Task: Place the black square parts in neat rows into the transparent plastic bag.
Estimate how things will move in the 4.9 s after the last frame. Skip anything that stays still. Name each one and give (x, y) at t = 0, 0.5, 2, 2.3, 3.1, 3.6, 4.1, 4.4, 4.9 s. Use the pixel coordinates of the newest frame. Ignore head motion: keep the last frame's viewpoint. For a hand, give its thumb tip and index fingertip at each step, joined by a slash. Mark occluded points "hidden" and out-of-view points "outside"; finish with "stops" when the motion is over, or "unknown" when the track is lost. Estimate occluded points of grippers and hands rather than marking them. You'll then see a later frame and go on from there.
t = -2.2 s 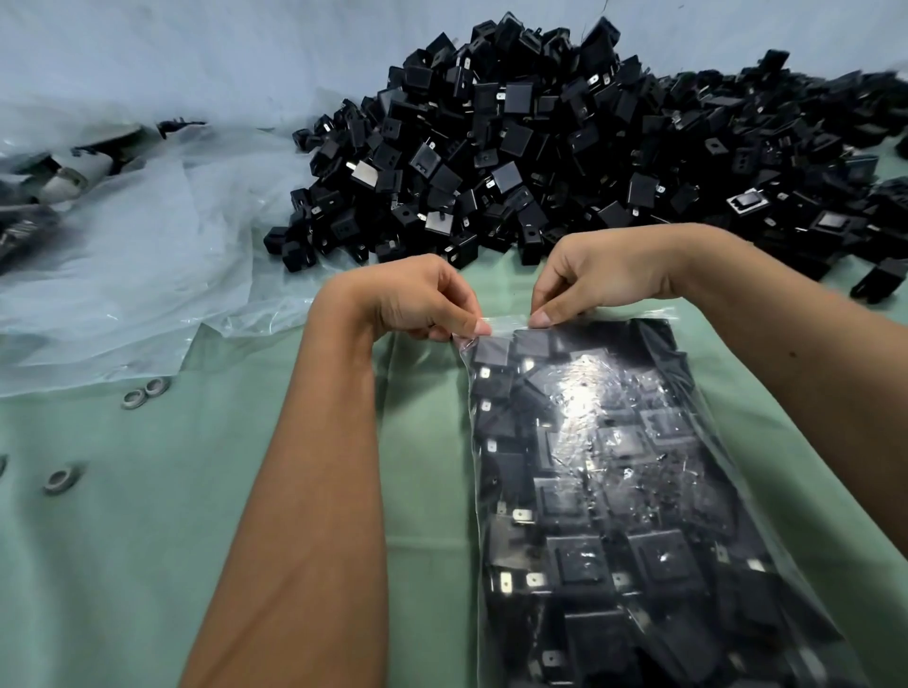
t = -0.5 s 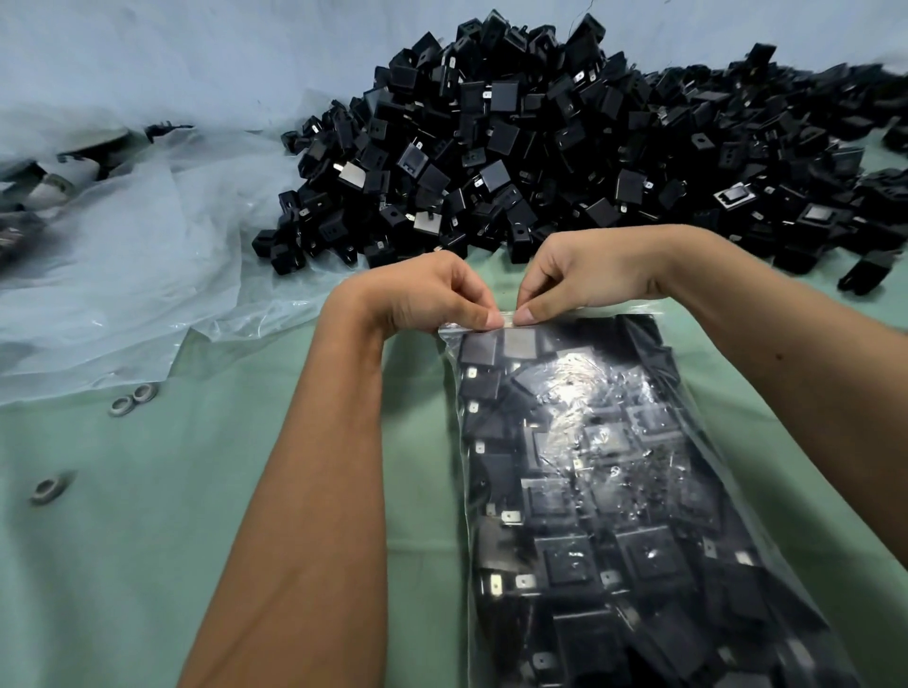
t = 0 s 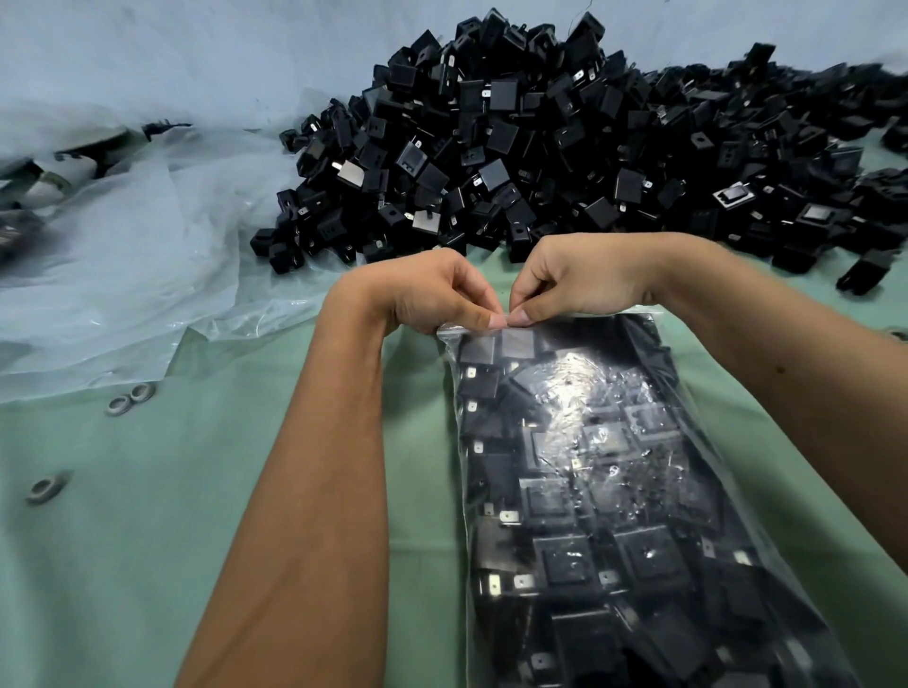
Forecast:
left hand: (499, 326)/(496, 334) (494, 328)/(491, 337) (527, 328)/(523, 337) (524, 324)/(510, 343) (537, 328)/(532, 340) (549, 329)/(543, 335) (561, 326)/(556, 332) (571, 324)/(568, 334) (593, 319)/(582, 333)
right hand: (505, 321)/(531, 334) (500, 324)/(515, 332) (540, 318)/(553, 330) (533, 319)/(554, 332) (558, 315)/(574, 326) (554, 319)/(576, 330) (578, 319)/(602, 333) (576, 312)/(607, 330) (598, 313)/(623, 326)

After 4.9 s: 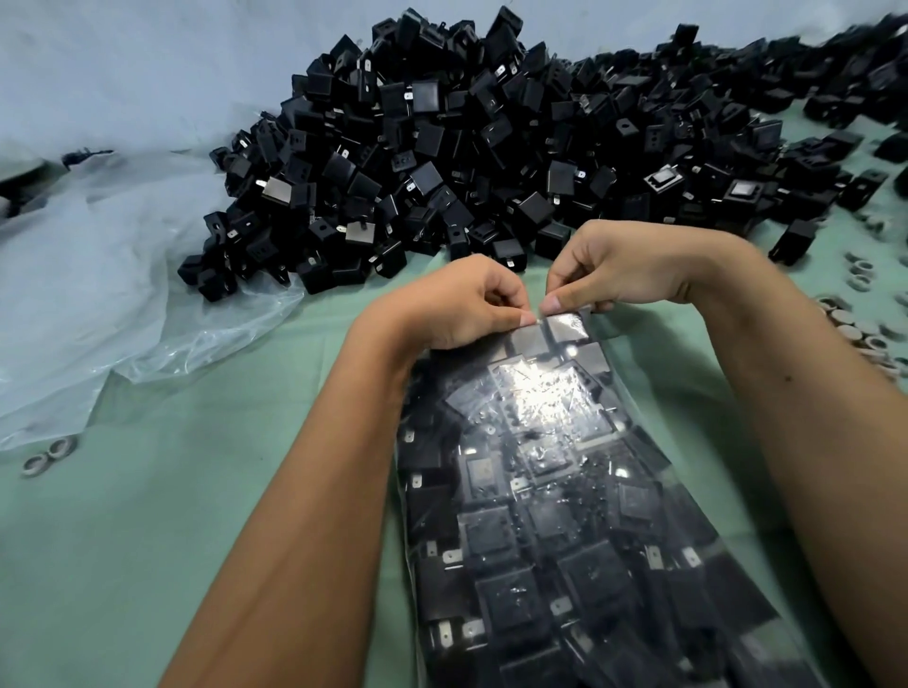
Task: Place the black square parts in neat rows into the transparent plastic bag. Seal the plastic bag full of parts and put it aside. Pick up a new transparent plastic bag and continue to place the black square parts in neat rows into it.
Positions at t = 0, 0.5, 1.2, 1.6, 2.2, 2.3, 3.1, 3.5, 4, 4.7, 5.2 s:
clear plastic bag full of black parts: (565, 522) (562, 523) (558, 522) (565, 500) (372, 323) (272, 278) outside outside stops
clear zip bag: hidden hidden hidden hidden hidden hidden (4, 308) (55, 289) (210, 112) (513, 433) (532, 416)
left hand: (533, 317)/(523, 332) (542, 310)/(531, 326) (541, 308)/(531, 323) (482, 270)/(465, 293) (77, 223)/(78, 261) outside/(32, 294) outside (8, 351)/outside (340, 27)/(352, 109) (345, 336)/(346, 315) (440, 369)/(381, 324)
right hand: (537, 311)/(563, 320) (547, 309)/(568, 320) (531, 289)/(552, 313) (489, 334)/(459, 300) (345, 293)/(318, 278) (223, 248)/(209, 248) (80, 356)/(77, 356) (104, 414)/(165, 370) (329, 165)/(367, 211) (577, 211)/(561, 200) (471, 346)/(453, 309)

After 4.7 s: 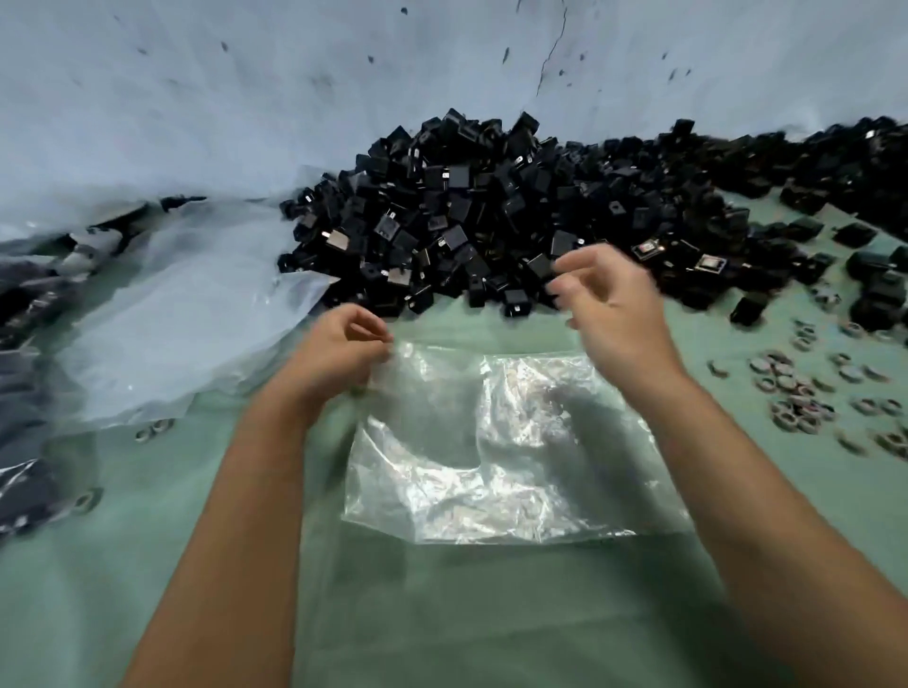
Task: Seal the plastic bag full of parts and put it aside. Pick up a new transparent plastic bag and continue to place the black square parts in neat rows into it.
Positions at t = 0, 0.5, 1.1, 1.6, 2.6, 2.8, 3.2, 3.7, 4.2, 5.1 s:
clear zip bag: (511, 447) (528, 435) (512, 437) (518, 440) (545, 461) (525, 448) (516, 455) (499, 458) (487, 477) (507, 429)
black square part: (516, 302) (516, 302) (506, 307) (698, 334) (486, 461) (434, 492) (412, 502) (340, 544) (304, 580) (363, 469)
left hand: (385, 356)/(387, 341) (455, 387)/(411, 350) (534, 358)/(506, 336) (634, 379)/(673, 382) (639, 335)/(635, 337) (600, 310)/(609, 276) (443, 339)/(445, 363) (404, 384)/(407, 378) (380, 402)/(389, 395) (407, 370)/(410, 363)
right hand: (564, 275)/(553, 267) (480, 371)/(469, 342) (501, 321)/(501, 315) (675, 337)/(672, 330) unknown

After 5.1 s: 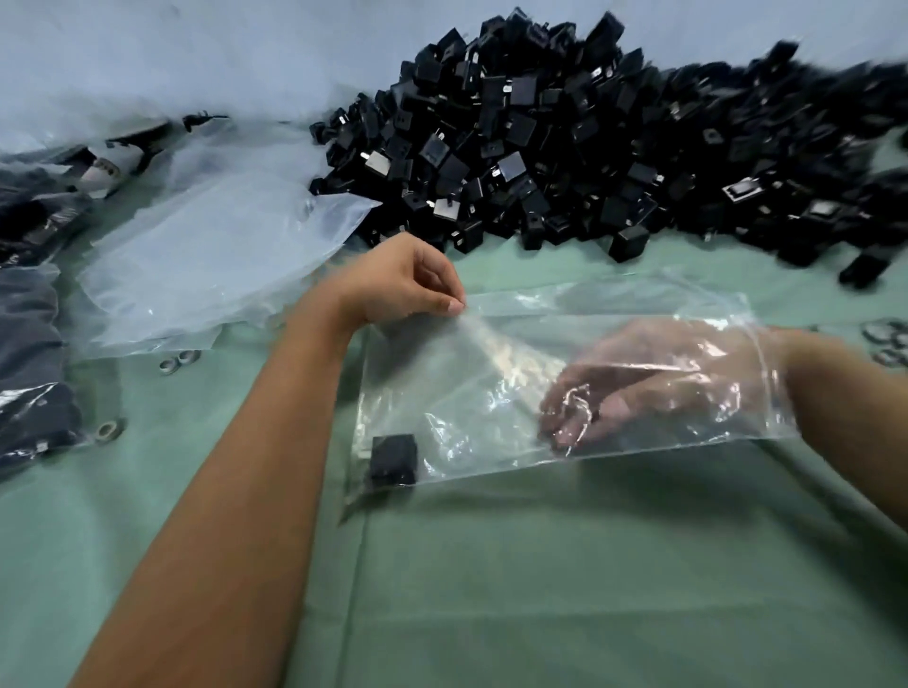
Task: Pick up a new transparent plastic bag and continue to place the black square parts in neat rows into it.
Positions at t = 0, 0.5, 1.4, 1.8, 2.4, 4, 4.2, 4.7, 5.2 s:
clear zip bag: (567, 386) (588, 372) (559, 371) (570, 379) (575, 365) (567, 394) (565, 398) (563, 401) (554, 403)
black square part: (629, 243) (629, 243) (777, 291) (690, 336) (504, 369) hidden hidden hidden (372, 399)
left hand: (454, 313)/(458, 306) (500, 266)/(502, 262) (706, 307)/(718, 309) (697, 291)/(716, 294) (675, 231)/(678, 217) (419, 280)/(430, 282) (419, 282)/(431, 284) stops
right hand: (602, 419)/(566, 426) (681, 209)/(652, 199) (775, 291)/(758, 280) (695, 365)/(677, 356) (525, 377)/(519, 381) unknown

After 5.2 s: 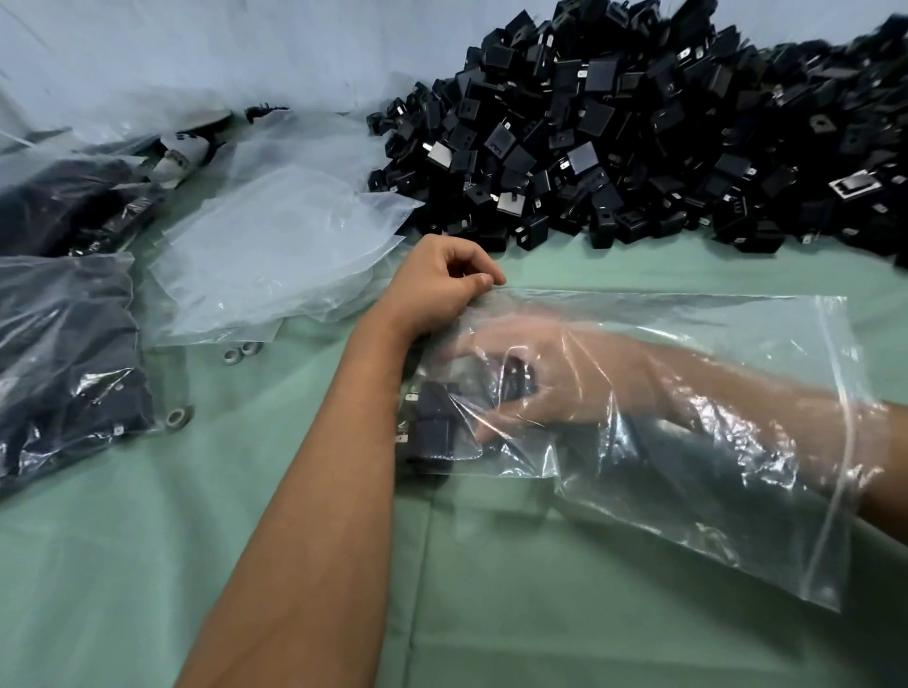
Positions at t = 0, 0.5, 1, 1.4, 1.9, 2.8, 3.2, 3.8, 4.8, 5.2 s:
clear zip bag: (631, 418) (626, 395) (615, 398) (615, 398) (607, 401) (637, 406) (618, 404) (622, 406) (619, 414) (608, 411)
black square part: (759, 238) (759, 238) (764, 230) (819, 253) (840, 349) (808, 380) (832, 329) (773, 383) (634, 429) (583, 405)
left hand: (485, 282)/(498, 286) (481, 278)/(492, 275) (510, 230)/(516, 220) (773, 325)/(861, 321) (740, 330)/(812, 325) (794, 336)/(817, 325) (749, 320)/(776, 302) (735, 342)/(763, 330) (747, 329)/(771, 310) (752, 330)/(767, 313)
right hand: (507, 392)/(479, 341) (738, 393)/(714, 387) (761, 255)/(762, 209) (815, 254)/(788, 239) (829, 353)/(816, 348) (804, 361)/(786, 362) (826, 313)/(806, 314) (771, 357)/(756, 360) unknown

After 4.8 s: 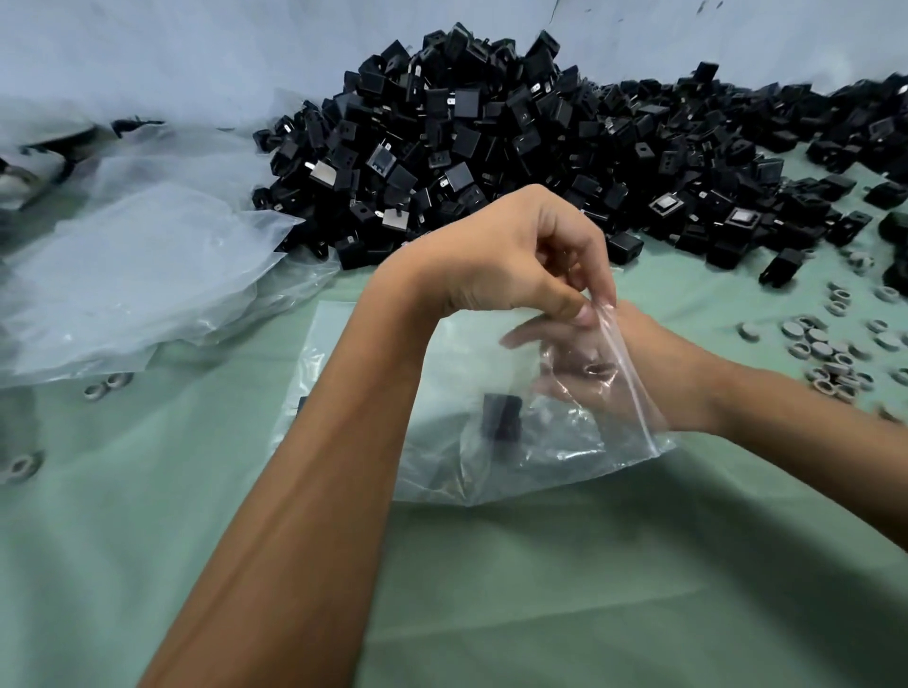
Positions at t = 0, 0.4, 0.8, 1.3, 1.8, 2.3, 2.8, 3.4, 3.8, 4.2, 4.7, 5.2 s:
clear zip bag: (475, 404) (469, 403) (479, 396) (496, 383) (503, 389) (510, 387) (513, 384) (509, 394) (505, 399) (507, 394) (510, 387) (474, 401)
black square part: (501, 417) (459, 401) (421, 387) (379, 372) (386, 384) (350, 378) (321, 373) (319, 380) (318, 384) (323, 381) (329, 377) (335, 372)
black square part: hidden hidden hidden hidden hidden hidden hidden (377, 256) (340, 274) (330, 260) (423, 211) (647, 293)
left hand: (579, 322)/(594, 304) (585, 322)/(594, 307) (601, 314)/(613, 303) (310, 197)/(325, 221) (327, 199)/(346, 228) (319, 203)/(343, 232) (324, 208)/(346, 235) (367, 259)/(384, 248) (328, 280)/(353, 249) (331, 260)/(339, 242) (434, 198)/(444, 211) (628, 271)/(613, 290)

